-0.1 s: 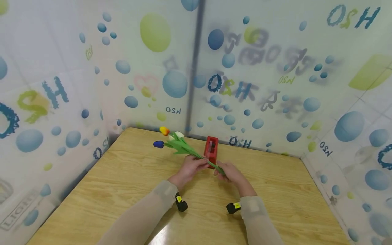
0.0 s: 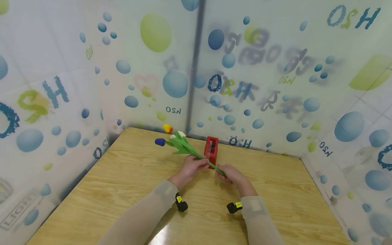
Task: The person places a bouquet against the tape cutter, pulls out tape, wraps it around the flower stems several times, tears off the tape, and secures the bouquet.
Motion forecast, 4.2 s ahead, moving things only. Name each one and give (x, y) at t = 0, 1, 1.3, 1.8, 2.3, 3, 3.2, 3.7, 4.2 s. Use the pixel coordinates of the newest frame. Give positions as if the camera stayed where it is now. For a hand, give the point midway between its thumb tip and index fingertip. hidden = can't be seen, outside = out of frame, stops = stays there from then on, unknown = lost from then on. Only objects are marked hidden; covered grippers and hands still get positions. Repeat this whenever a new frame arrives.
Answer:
right hand: (213, 171) (213, 167) (215, 170) (214, 169) (214, 167) (215, 169) (215, 169) (214, 161) (209, 163)

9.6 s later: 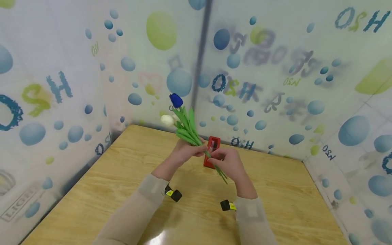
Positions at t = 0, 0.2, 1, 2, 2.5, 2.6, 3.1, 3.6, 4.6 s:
bouquet of artificial tulips: (194, 136) (198, 132) (226, 122) (227, 129) (231, 129) (231, 129) (229, 129) (230, 130) (184, 150)
left hand: (204, 145) (202, 140) (219, 165) (221, 172) (221, 171) (220, 171) (221, 172) (219, 172) (171, 177)
right hand: (205, 158) (209, 158) (218, 148) (220, 150) (220, 148) (220, 147) (222, 148) (222, 150) (227, 152)

